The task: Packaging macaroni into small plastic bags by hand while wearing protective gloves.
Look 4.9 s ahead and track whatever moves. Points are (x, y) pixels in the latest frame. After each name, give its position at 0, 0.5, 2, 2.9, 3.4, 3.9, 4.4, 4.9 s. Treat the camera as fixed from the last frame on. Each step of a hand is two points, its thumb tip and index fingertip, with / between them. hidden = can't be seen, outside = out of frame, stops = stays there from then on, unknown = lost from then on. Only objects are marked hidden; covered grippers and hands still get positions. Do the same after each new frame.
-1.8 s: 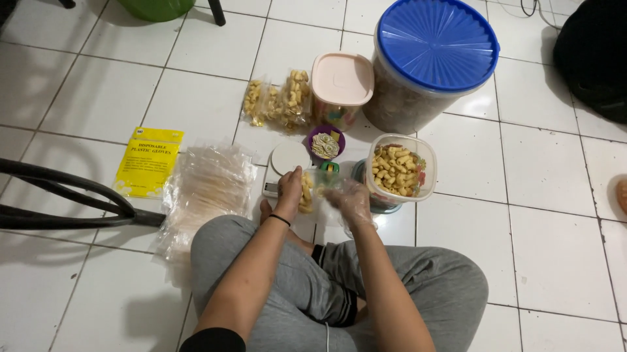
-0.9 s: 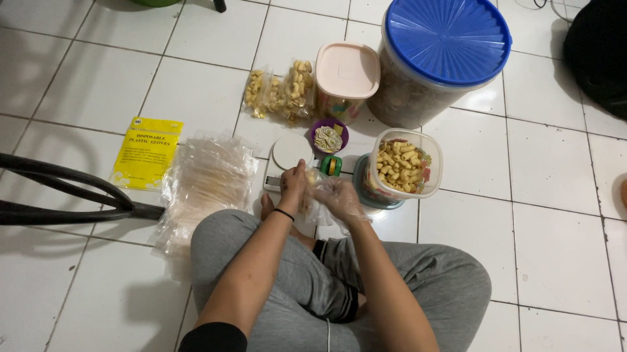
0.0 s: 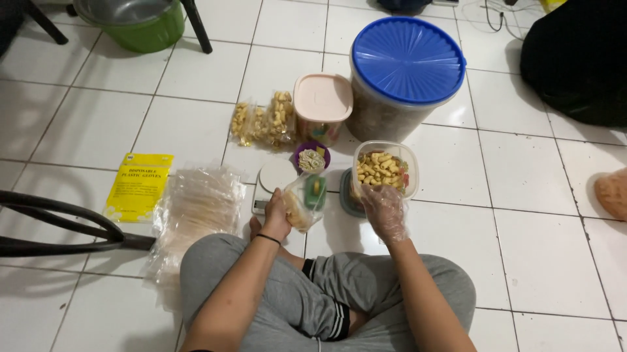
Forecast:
small clear plastic bag of macaroni: (302, 203) (315, 190) (337, 198) (338, 208) (337, 213) (329, 209) (325, 216) (340, 208)
left hand: (274, 189)/(282, 191) (283, 182)/(292, 187) (323, 197)/(328, 195) (324, 205)/(326, 202) (326, 208)/(328, 205) (319, 191)/(323, 195) (309, 184)/(317, 197) (324, 196)/(322, 202)
right hand: (363, 197)/(363, 188) (327, 200)/(324, 197) (348, 178)/(351, 178) (380, 186)/(383, 179) (385, 189)/(385, 190) (354, 199)/(354, 202) (347, 206)/(347, 203) (370, 194)/(367, 195)

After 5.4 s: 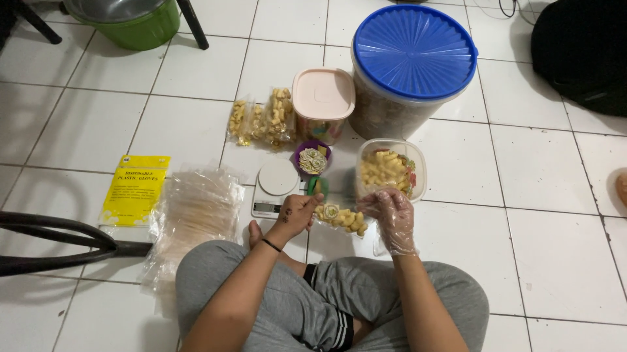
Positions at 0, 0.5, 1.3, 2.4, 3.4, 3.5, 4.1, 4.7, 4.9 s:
small clear plastic bag of macaroni: (342, 210) (338, 218) (325, 208) (334, 220) (334, 212) (334, 212) (328, 224) (333, 210) (332, 214)
open clear tub of macaroni: (390, 171) (390, 171) (393, 161) stops
left hand: (319, 197)/(320, 213) (325, 199)/(328, 195) (309, 189)/(316, 191) (320, 200)/(328, 196) (323, 201)/(323, 182) (323, 203)/(324, 189) (322, 202)/(327, 199) (317, 195)/(320, 191) (316, 194)/(320, 192)
right hand: (384, 192)/(379, 193) (367, 198)/(364, 201) (372, 191)/(376, 184) (354, 213)/(358, 212) (360, 207)/(362, 188) (357, 208)/(360, 192) (352, 215)/(351, 215) (362, 205)/(364, 201) (362, 206)/(363, 198)

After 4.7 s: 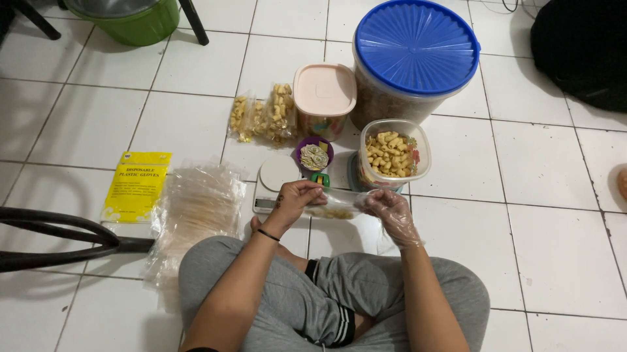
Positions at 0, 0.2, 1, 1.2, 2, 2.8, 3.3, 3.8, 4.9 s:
right hand: (365, 200)/(367, 196) (365, 202)/(365, 193) (361, 203)/(359, 200) (363, 201)/(361, 198) (366, 202)/(362, 195) (355, 208)/(356, 207) (353, 201)/(352, 200) (352, 201)/(351, 200) (351, 204)/(348, 197)

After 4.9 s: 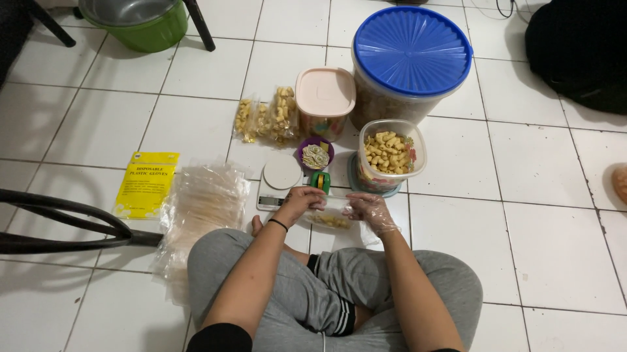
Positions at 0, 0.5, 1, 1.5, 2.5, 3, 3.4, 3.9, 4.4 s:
left hand: (319, 198)/(324, 194) (316, 197)/(322, 193) (320, 195)/(320, 190) (319, 196)/(321, 191) (322, 195)/(320, 191) (320, 195)/(321, 192) (329, 207)/(332, 199) (322, 194)/(327, 192) (319, 194)/(326, 188)

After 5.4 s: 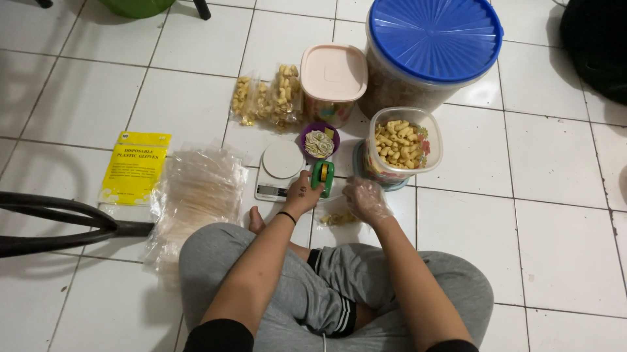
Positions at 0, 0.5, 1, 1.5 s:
green tape dispenser: (322, 177) (323, 173) (327, 176) (334, 171)
left hand: (319, 182)/(309, 175) (322, 183)/(313, 177) (324, 188)/(318, 175) (321, 176)/(320, 169)
right hand: (346, 198)/(345, 196) (332, 190)/(328, 185) (341, 199)/(341, 198) (346, 197)/(346, 190)

